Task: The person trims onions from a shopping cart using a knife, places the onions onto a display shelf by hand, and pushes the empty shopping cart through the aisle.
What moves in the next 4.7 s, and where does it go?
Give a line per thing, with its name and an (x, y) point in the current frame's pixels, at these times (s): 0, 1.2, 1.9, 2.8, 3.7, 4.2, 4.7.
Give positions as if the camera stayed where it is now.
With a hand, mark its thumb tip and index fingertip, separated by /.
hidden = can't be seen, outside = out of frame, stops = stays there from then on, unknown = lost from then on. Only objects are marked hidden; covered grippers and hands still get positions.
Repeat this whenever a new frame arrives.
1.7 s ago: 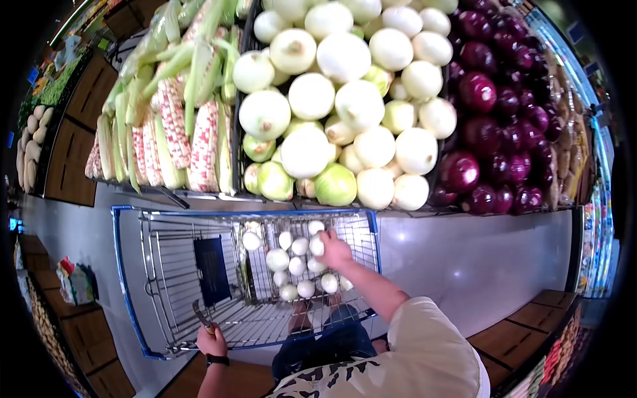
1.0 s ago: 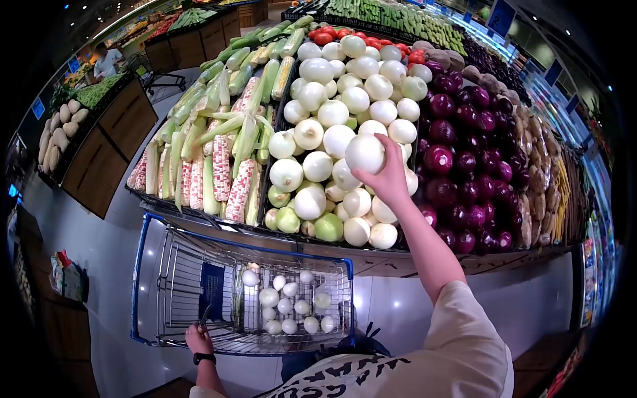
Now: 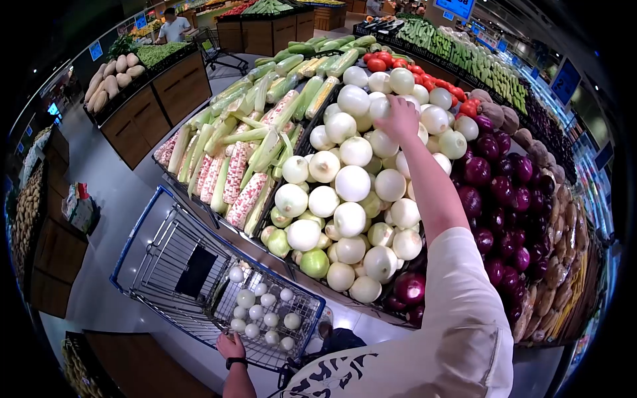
curved knife with wooden handle: (226, 329) (225, 329) (232, 326) (220, 323) (221, 324) (223, 325) (245, 338)
white onion: (382, 109) hidden (398, 108) stops
white onion: hidden (295, 321) (389, 120) hidden hidden hidden (385, 111)
white onion: (252, 330) (252, 330) (252, 330) (252, 330) (271, 332) (315, 279) (456, 101)
left hand: (237, 335)/(227, 333) (237, 333)/(231, 333) (238, 333)/(231, 335) (229, 331)/(220, 327) (226, 331)/(221, 332) (228, 333)/(223, 334) (252, 343)/(246, 346)
right hand: (379, 119)/(393, 97) (290, 322)/(290, 314) (379, 135)/(400, 104) (329, 66)/(337, 43) (270, 336)/(268, 326) (321, 286)/(317, 260) (455, 106)/(467, 91)

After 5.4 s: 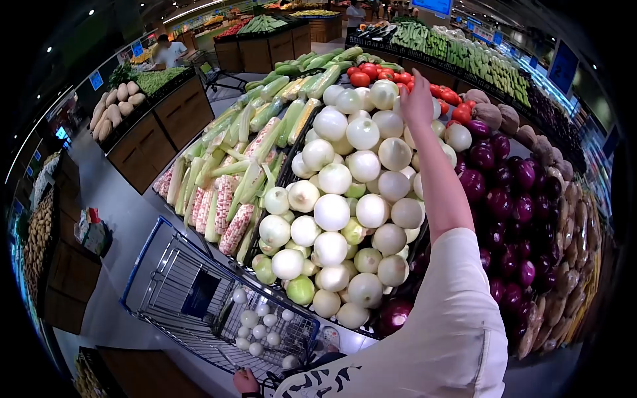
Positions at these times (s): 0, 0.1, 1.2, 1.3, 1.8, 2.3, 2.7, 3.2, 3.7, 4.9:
curved knife with wooden handle: (242, 367) (231, 360) (218, 347) (218, 348) (220, 344) (252, 359) (240, 358) (225, 355) (198, 324) (207, 332)
white onion: (404, 105) hidden hidden hidden (424, 106) stops
greenish white onion: hidden hidden (270, 332) (262, 326) (301, 277) (444, 121) (434, 123) (440, 132) stops
white onion: (259, 331) (259, 331) (259, 331) (259, 331) (259, 331) (259, 331) (259, 331) (259, 331) (259, 331) (282, 286)
left hand: (249, 369)/(244, 372) (244, 363)/(240, 366) (225, 351)/(219, 352) (224, 351)/(219, 352) (225, 350)/(221, 354) (257, 360)/(256, 366) (258, 367)/(257, 375) (232, 358)/(231, 365) (208, 331)/(206, 333) (209, 340)/(205, 343)
right hand: (404, 86)/(415, 69) (352, 80)/(364, 63) (259, 328)/(262, 332) (254, 318)/(249, 327) (305, 270)/(280, 274) (446, 135)/(450, 108) (443, 132)/(434, 113) (329, 124)/(332, 103) (242, 345)/(239, 335) (287, 283)/(266, 279)

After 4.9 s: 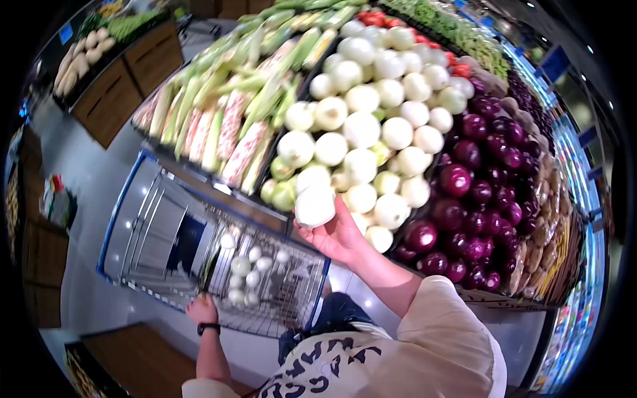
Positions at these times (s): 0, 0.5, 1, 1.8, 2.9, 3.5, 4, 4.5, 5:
curved knife with wooden handle: (204, 286) (245, 309) (230, 304) (206, 296) (208, 295) (218, 293) (264, 310) (232, 309) (200, 306)
white onion: (315, 206) (417, 32) (385, 43) hidden hidden (388, 45) stops
white onion: hidden hidden hidden hidden (255, 263) (417, 141) (453, 59) (449, 67) hidden
left hand: (207, 296)/(203, 300) (252, 308)/(252, 315) (260, 312)/(257, 320) (217, 299)/(213, 306) (220, 299)/(214, 304) (223, 299)/(220, 306) (275, 311)/(267, 314) (267, 318)/(263, 322) (211, 307)/(206, 311)
right hand: (341, 193)/(306, 195) (419, 33)/(430, 24) (390, 46)/(396, 33) (272, 297)/(267, 290) (270, 253)/(254, 259) (406, 161)/(424, 125) (450, 65)/(464, 56) (462, 51)/(472, 51) (277, 205)/(268, 191)

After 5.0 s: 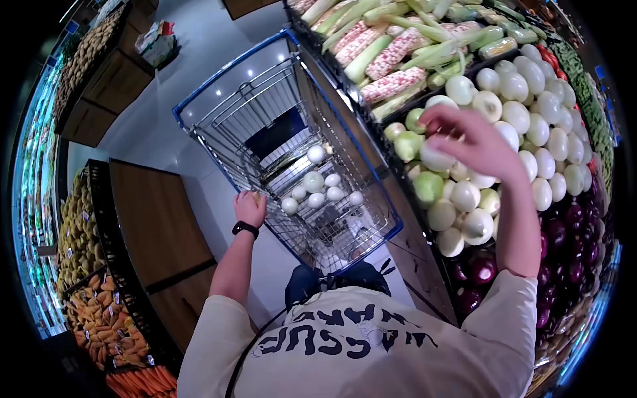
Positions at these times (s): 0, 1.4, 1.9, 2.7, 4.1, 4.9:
curved knife with wooden handle: (254, 190) (259, 179) (275, 189) (305, 241) (371, 191) (261, 171)
white onion: (316, 200) (340, 176) (523, 182) (583, 123) hidden hidden
left hand: (265, 197)/(256, 198) (266, 188)/(258, 190) (278, 202)/(261, 194) (323, 251)/(309, 252) (388, 212)/(386, 210) (267, 181)/(260, 177)
right hand: (430, 144)/(426, 126) (344, 175)/(347, 167) (543, 196)/(532, 174) (581, 121)/(587, 119) (576, 113)/(582, 98) (289, 208)/(289, 206)

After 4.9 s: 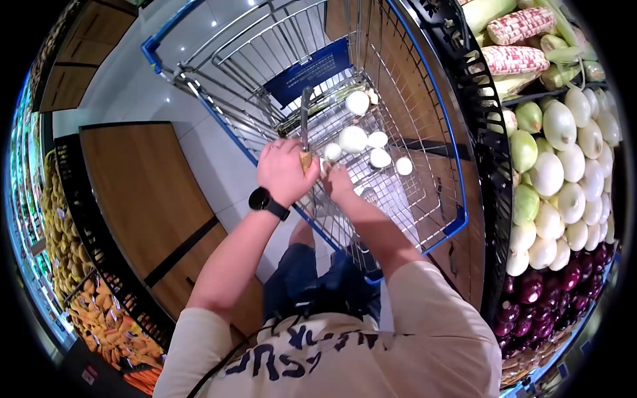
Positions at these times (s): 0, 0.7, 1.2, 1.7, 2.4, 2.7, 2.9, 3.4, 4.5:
curved knife with wooden handle: (305, 142) (313, 141) (305, 133) (302, 132) (305, 142) (308, 140) (312, 141) (342, 194) hidden
white onion: (324, 168) (409, 174) (597, 98) hidden hidden hidden hidden (573, 89) (573, 89)
large white onion: (352, 139) (352, 139) (352, 139) (352, 139) (349, 137) (375, 154) (440, 193) (537, 275) hidden
left hand: (315, 160)/(302, 151) (314, 159)/(299, 149) (311, 158)/(299, 150) (314, 159)/(301, 148) (314, 158)/(302, 155) (315, 160)/(302, 152) (309, 161)/(295, 150) (351, 207)/(337, 204) (375, 246)/(356, 242)
right hand: (324, 178)/(322, 173) (410, 203)/(442, 160) unknown

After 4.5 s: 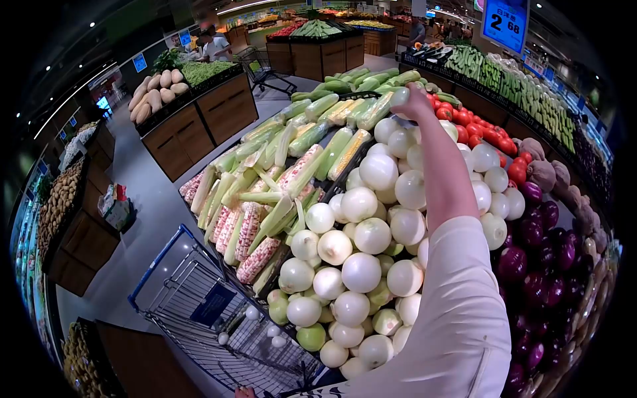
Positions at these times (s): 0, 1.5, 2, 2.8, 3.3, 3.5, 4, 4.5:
curved knife with wooden handle: hidden (220, 362) (220, 362) (207, 358) (229, 382) (232, 374) (232, 374) (242, 371)
large white onion: (401, 99) hidden hidden hidden (408, 119) stops
round white onion: (279, 341) hidden hidden (245, 374) outside (365, 395) (494, 227) (470, 233)
small oval white onion: (273, 330) (272, 332) (280, 330) (245, 360) (268, 373) (265, 368) (257, 360) (270, 357)
left hand: (251, 387)/(246, 388) (226, 367)/(219, 362) (226, 366)/(222, 367) (204, 359)/(229, 353) (225, 378)/(248, 380) (228, 371)/(249, 374) (225, 370)/(246, 366) (235, 366)/(259, 363)
right hand: (392, 110)/(408, 85) (267, 346)/(262, 338) (279, 340)/(272, 338) (252, 374)/(240, 360) outside outside/(379, 375) (483, 247)/(501, 211) (470, 247)/(470, 234)

